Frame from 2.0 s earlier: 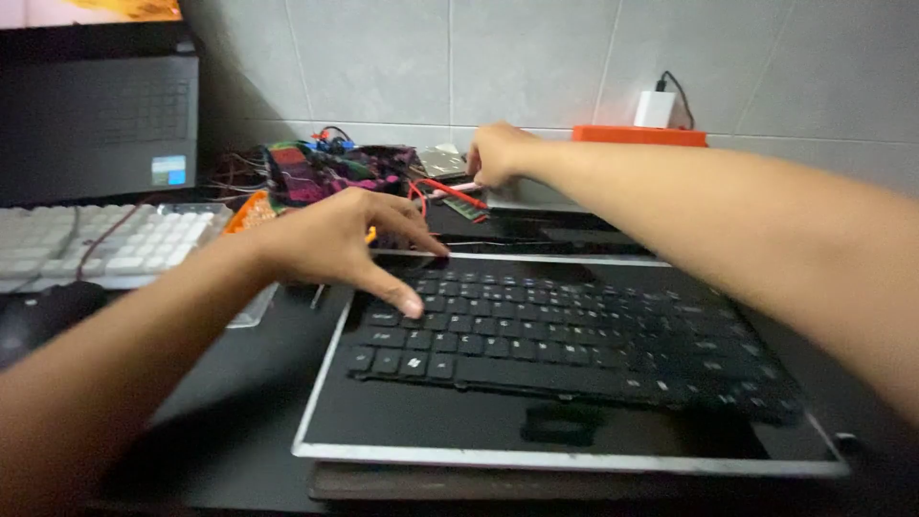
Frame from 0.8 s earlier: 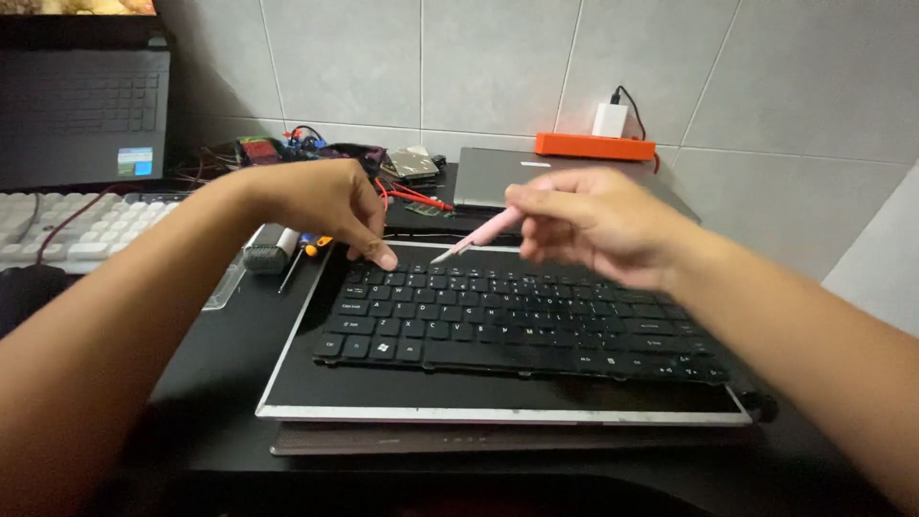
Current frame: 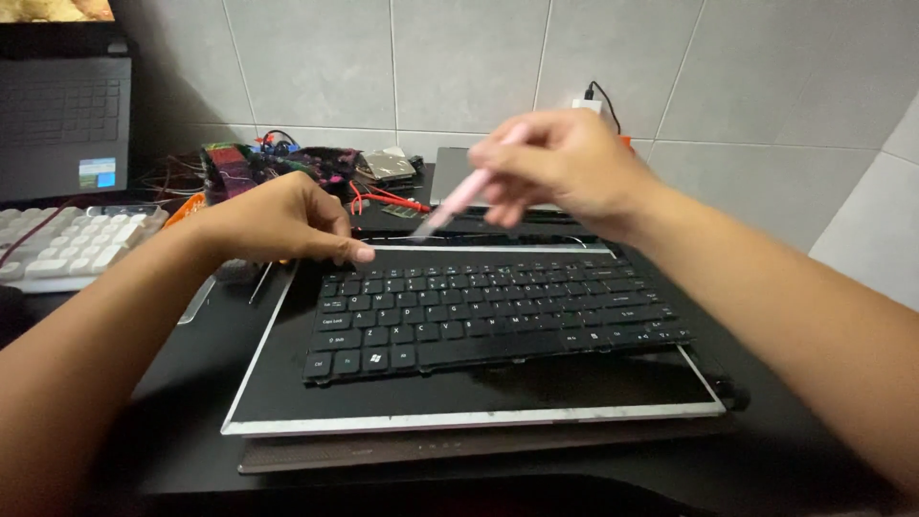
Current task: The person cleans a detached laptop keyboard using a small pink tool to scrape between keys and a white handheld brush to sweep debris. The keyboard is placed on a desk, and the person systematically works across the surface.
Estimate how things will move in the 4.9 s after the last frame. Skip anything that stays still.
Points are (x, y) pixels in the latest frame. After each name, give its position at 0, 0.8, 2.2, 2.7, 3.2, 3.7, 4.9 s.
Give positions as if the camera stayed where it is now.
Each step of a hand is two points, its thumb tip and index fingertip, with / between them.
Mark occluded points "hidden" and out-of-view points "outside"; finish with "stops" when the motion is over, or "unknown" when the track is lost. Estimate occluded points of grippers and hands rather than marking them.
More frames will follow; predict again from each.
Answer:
small pink pen-shaped cleaning tool: (471, 187) (390, 248) (556, 229) (564, 227) (594, 242) (642, 244) (372, 263)
left hand: (358, 264)/(341, 263) (365, 271)/(348, 262) (387, 273)/(395, 271) (387, 272)/(392, 273) (383, 276)/(389, 273) (373, 276)/(376, 274) (394, 279)/(355, 276)
right hand: (479, 147)/(478, 164) (396, 251)/(383, 237) (570, 227)/(552, 235) (578, 227)/(564, 239) (615, 243)/(589, 241) (664, 242)/(643, 252) (394, 271)/(366, 258)

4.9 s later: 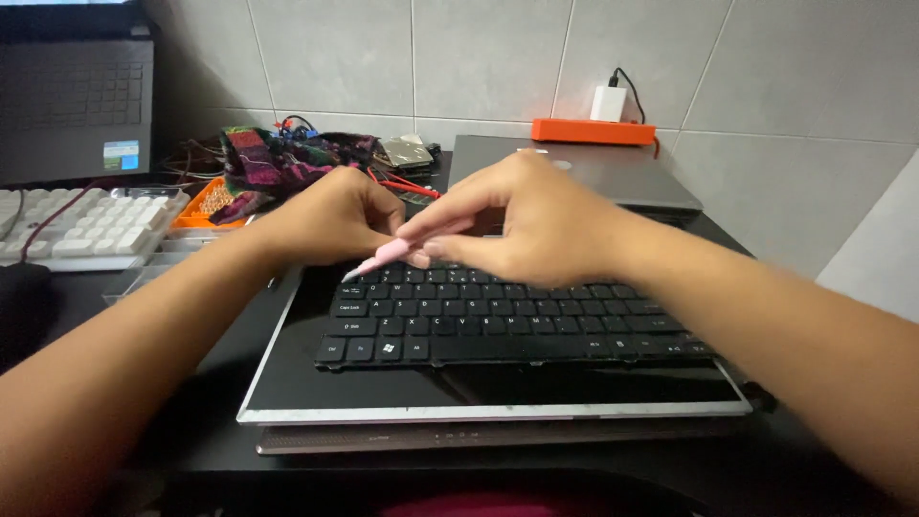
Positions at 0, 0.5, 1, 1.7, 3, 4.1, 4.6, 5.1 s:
small pink pen-shaped cleaning tool: (405, 246) (397, 247) (411, 246) (516, 232) (680, 237) (400, 247) (376, 257) (406, 260)
black detached laptop keyboard: (511, 313) (503, 308) (502, 309) (506, 308) (493, 307) (500, 309) stops
right hand: (426, 254)/(398, 240) (409, 240)/(387, 255) (415, 244)/(400, 256) (522, 230)/(501, 245) (709, 238)/(667, 240) (410, 230)/(401, 240) (381, 250)/(373, 253) (407, 254)/(398, 264)

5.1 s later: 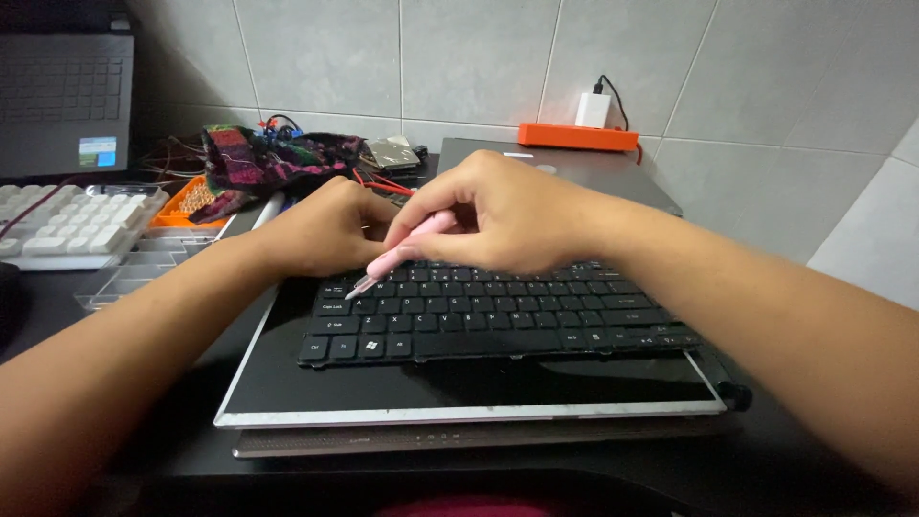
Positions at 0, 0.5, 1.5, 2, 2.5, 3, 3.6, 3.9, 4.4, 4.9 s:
small pink pen-shaped cleaning tool: (399, 254) (454, 252) (575, 246) (632, 242) (678, 241) (711, 240) (516, 236) (448, 279) (468, 286) (543, 268)
left hand: (405, 255)/(364, 255) (423, 253)/(378, 258) (419, 255)/(379, 256) (420, 254)/(381, 256) (419, 252)/(379, 254) (418, 252)/(374, 252) (421, 249)/(379, 254) (425, 262)/(372, 253) stops
right hand: (401, 248)/(392, 258) (467, 258)/(442, 258) (586, 241)/(571, 254) (643, 232)/(633, 254) (687, 230)/(674, 256) (718, 230)/(707, 254) (535, 232)/(510, 229) (460, 270)/(442, 270) (481, 284)/(463, 291) (557, 262)/(538, 272)

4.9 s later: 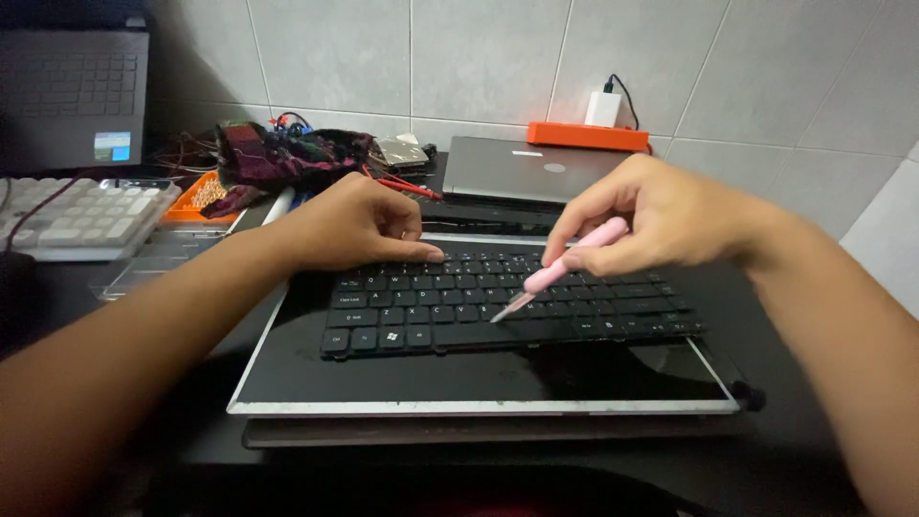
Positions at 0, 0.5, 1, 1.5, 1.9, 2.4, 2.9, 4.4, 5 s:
small pink pen-shaped cleaning tool: (559, 269) (606, 257) (514, 269) (488, 290) (551, 273) (617, 263) (663, 249) (496, 298) (613, 265)
left hand: (439, 261)/(392, 253) (440, 261)/(394, 256) (440, 259)/(390, 252) (439, 262)/(395, 255) (440, 259)/(395, 253) (437, 259)/(396, 252) (434, 258)/(418, 251) stops
right hand: (573, 262)/(553, 273) (619, 250)/(602, 267) (534, 263)/(493, 264) (513, 282)/(474, 289) (576, 263)/(532, 276) (646, 250)/(608, 281) (692, 226)/(650, 260) (502, 307)/(467, 305) (621, 263)/(593, 283)

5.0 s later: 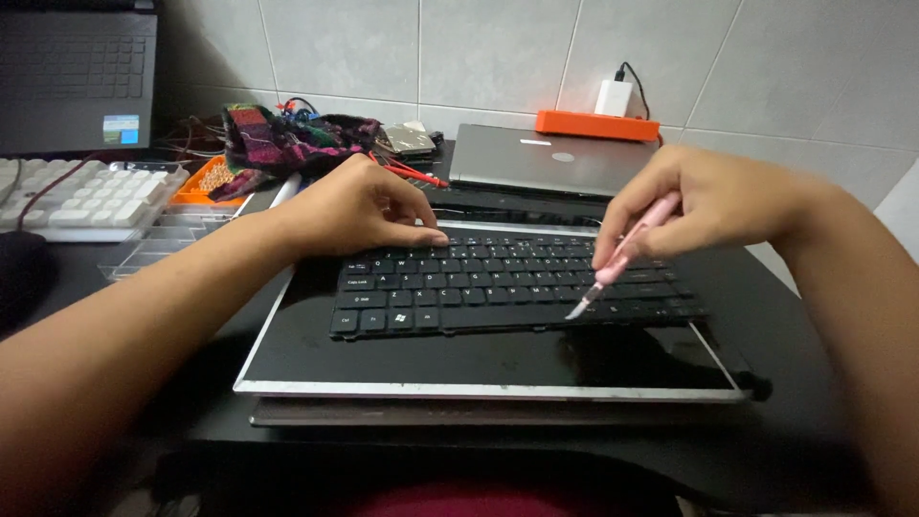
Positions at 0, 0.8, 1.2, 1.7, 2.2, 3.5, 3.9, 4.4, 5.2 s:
small pink pen-shaped cleaning tool: (622, 257) (704, 226) (531, 227) (441, 287) (440, 288) (559, 277) (626, 271) (652, 279) (658, 282)
left hand: (443, 246)/(428, 240) (440, 246)/(426, 240) (446, 233)/(429, 229) (465, 257)/(491, 231) (461, 263)/(491, 228) (459, 275)/(487, 246) (461, 273)/(486, 245) (459, 275)/(485, 243) (460, 281)/(487, 244)
right hand: (630, 254)/(601, 275) (703, 220)/(678, 240) (559, 231)/(514, 231) (457, 293)/(423, 287) (453, 285)/(412, 296) (563, 290)/(524, 300) (621, 282)/(589, 294) (657, 281)/(627, 294) (658, 289)/(626, 297)

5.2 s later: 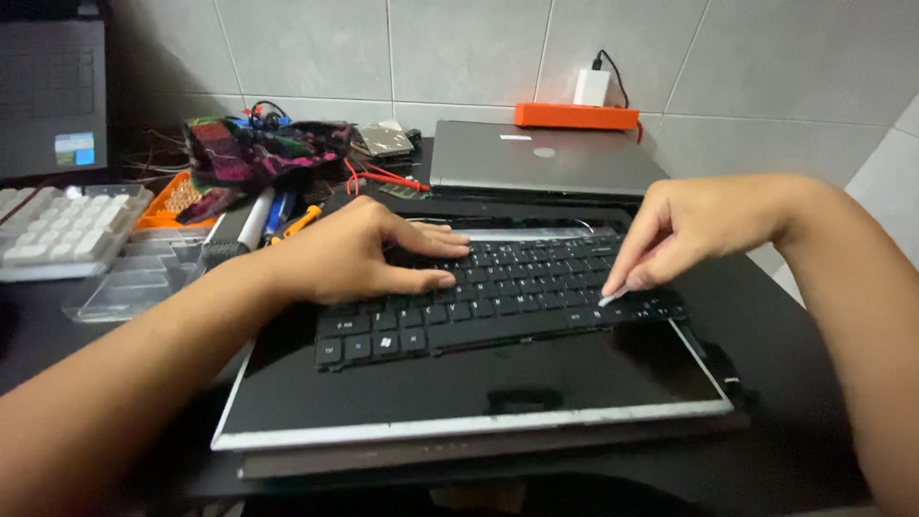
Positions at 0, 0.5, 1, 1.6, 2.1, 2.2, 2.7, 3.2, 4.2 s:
small pink pen-shaped cleaning tool: (635, 279) (675, 358) (673, 305) (706, 296) (715, 285) (672, 275) (584, 321) (717, 317) (397, 374)
black detached laptop keyboard: (495, 293) (506, 378) (510, 332) (494, 315) (485, 319) (486, 325) (483, 326) (483, 327) (469, 326)
left hand: (442, 291)/(467, 252) (450, 376)/(479, 324) (453, 322)/(479, 284) (435, 311)/(460, 273) (429, 314)/(455, 283) (444, 303)/(456, 288) (448, 310)/(457, 285) (447, 307)/(451, 287) (438, 298)/(455, 277)
right hand: (635, 286)/(605, 294) (661, 381)/(636, 396) (668, 325)/(637, 332) (697, 313)/(661, 316) (705, 302)/(674, 323) (657, 294)/(623, 316) (583, 336)/(541, 344) (701, 337)/(657, 345) (407, 382)/(350, 385)

